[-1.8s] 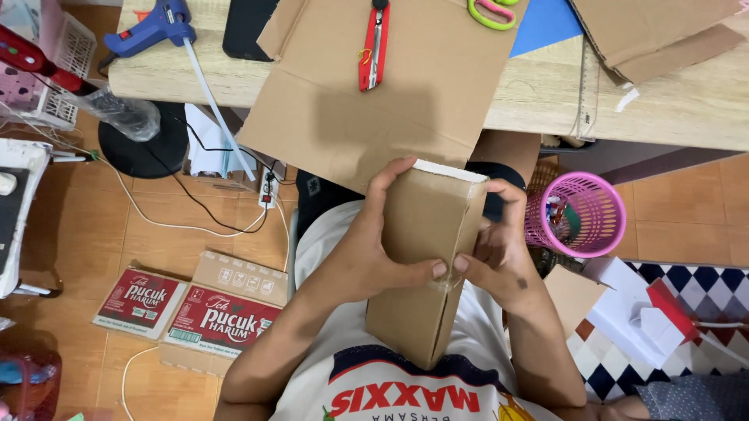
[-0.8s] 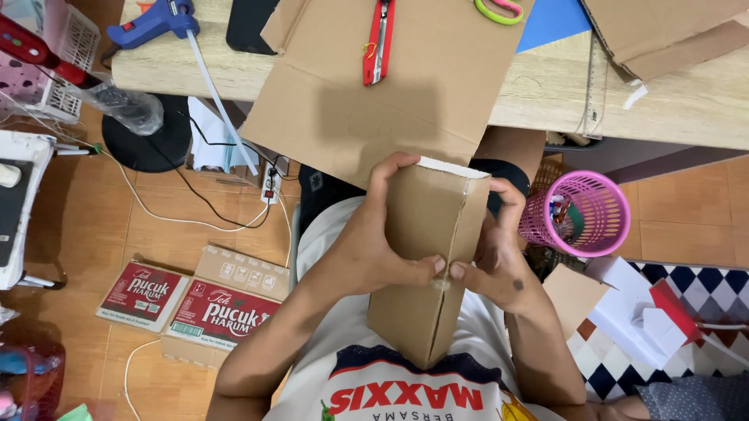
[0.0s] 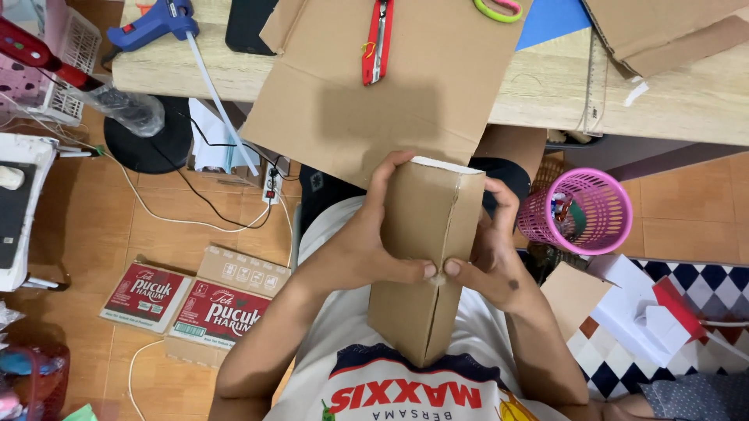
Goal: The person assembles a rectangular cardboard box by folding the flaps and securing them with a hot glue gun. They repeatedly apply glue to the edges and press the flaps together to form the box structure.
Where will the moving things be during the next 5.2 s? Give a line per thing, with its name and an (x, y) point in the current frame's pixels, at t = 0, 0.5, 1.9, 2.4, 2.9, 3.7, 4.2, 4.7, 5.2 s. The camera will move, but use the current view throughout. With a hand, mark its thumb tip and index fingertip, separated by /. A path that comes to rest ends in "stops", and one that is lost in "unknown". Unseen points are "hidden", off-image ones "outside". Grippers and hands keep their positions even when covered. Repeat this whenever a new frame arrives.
brown cardboard box: (426, 257) (409, 217) (419, 250) (418, 248) (421, 248) (424, 249) (424, 249) (430, 251) (434, 251)
left hand: (432, 267)/(415, 158) (421, 220)/(325, 124) (410, 259)/(407, 256) (393, 248)/(389, 245) (405, 249)/(406, 243) (404, 250)/(400, 247) (405, 252)/(401, 247) (400, 257)/(398, 247) (398, 252)/(399, 245)
right hand: (447, 262)/(481, 180) (459, 227)/(458, 186) (429, 263)/(428, 252) (432, 258)/(433, 249) (431, 253)/(431, 247) (434, 249)/(435, 247) (435, 245)/(433, 246) (426, 255)/(429, 254) (406, 248)/(410, 249)

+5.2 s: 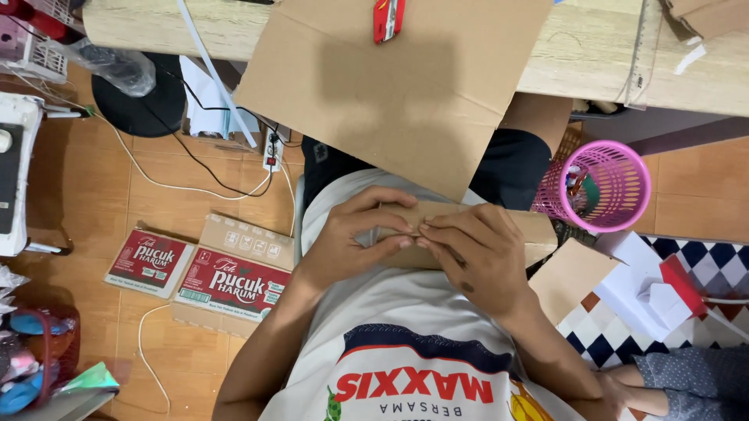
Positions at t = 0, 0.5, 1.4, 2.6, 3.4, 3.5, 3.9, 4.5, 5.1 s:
brown cardboard box: (451, 237) (442, 236) (464, 238) (623, 116) (495, 183) (466, 200) (475, 202) (594, 211) (534, 220)
left hand: (411, 238)/(412, 231) (405, 239)/(403, 234) (440, 273)/(425, 268) (533, 236)/(528, 137) (397, 212)/(438, 165) (378, 216)/(419, 175) (435, 220)/(464, 178) (273, 38)/outside outside
right hand: (420, 233)/(424, 235) (450, 238)/(453, 237) (472, 266)/(478, 221) (544, 180)/(736, 100) (637, 238)/(727, 170) (614, 282)/(662, 161) (541, 212)/(580, 142) (646, 226)/(626, 84) (575, 200)/(577, 127)

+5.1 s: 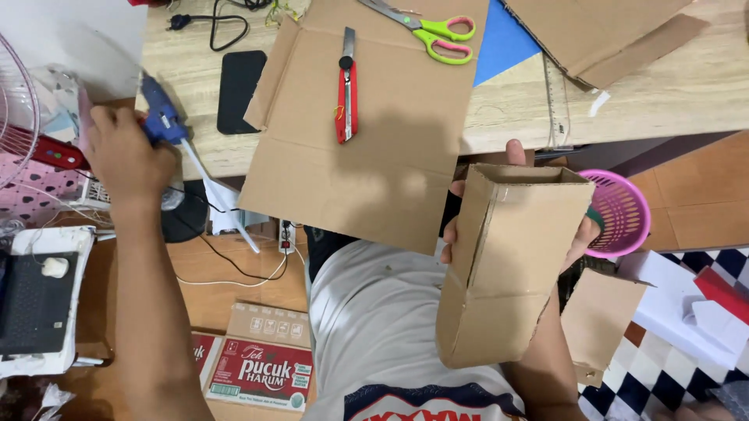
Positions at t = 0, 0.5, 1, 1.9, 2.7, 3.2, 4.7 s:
brown cardboard box: (511, 264) (501, 255) (509, 251) (518, 249) (535, 247) (543, 243) (506, 264)
blue hot glue gun: (159, 115) (329, 283) (410, 289) (422, 284) (427, 295) (422, 301) (200, 191)
left hand: (155, 139)/(138, 126) (359, 299)/(335, 261) (432, 300)/(402, 281) (399, 281)/(405, 274) (409, 283)/(402, 294) (420, 318)/(400, 307) (218, 207)/(192, 207)
right hand: (539, 241)/(527, 178) (517, 223)/(505, 168) (516, 221)/(502, 169) (504, 213)/(489, 170) (494, 211)/(477, 174) (487, 210)/(470, 177) (505, 197)/(480, 159)

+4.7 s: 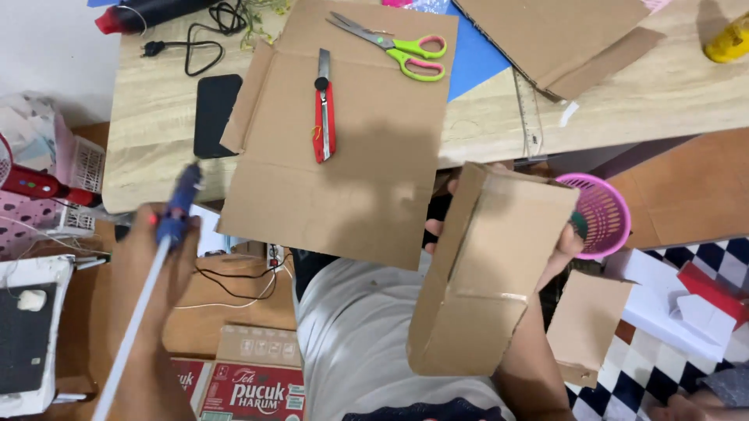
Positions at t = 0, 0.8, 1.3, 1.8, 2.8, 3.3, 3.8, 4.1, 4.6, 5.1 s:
brown cardboard box: (491, 269) (464, 298) (439, 299) (437, 289) (440, 303) (412, 315) (402, 319) (394, 314) (377, 272) (392, 272)
blue hot glue gun: (178, 208) (138, 159) (158, 146) (147, 154) stops
left hand: (197, 224)/(171, 225) (151, 177)/(141, 169) (138, 172)/(127, 136) (431, 376)/(373, 246) (430, 377)/(405, 277) (387, 312)/(393, 221) (380, 314)/(381, 243) (369, 293)/(361, 226) (363, 306)/(321, 228) (377, 309)/(371, 279)
right hand: (487, 202)/(461, 165) (477, 211)/(439, 182) (475, 213)/(444, 176) (501, 240)/(511, 182) (484, 237)/(489, 185) (429, 240)/(408, 190) (421, 241)/(407, 189) (414, 235)/(402, 186) (398, 321)/(385, 259) (399, 322)/(392, 263)

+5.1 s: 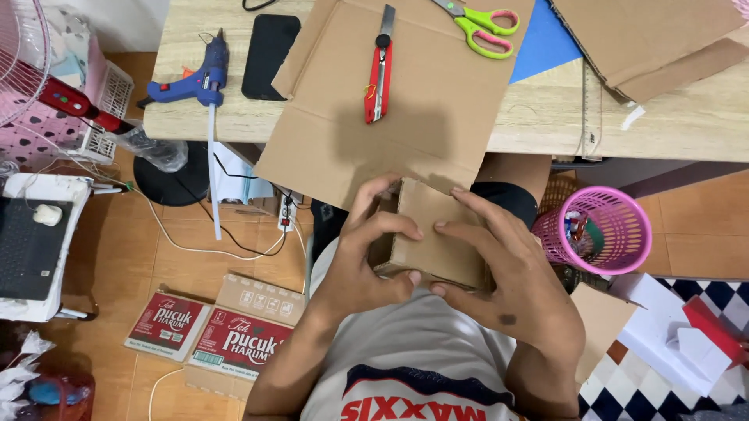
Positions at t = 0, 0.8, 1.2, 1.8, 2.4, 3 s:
brown cardboard box: (439, 236) (454, 238) (459, 242) (452, 242) stops
left hand: (421, 269)/(420, 239) (430, 280)/(426, 244) (426, 283)/(430, 254) (434, 284)/(446, 233) (430, 289)/(439, 252) (438, 283)/(444, 253)
right hand: (433, 288)/(440, 228) (439, 286)/(441, 239) (439, 285)/(437, 245) (451, 290)/(450, 224) (449, 297)/(447, 230) (447, 288)/(453, 228)

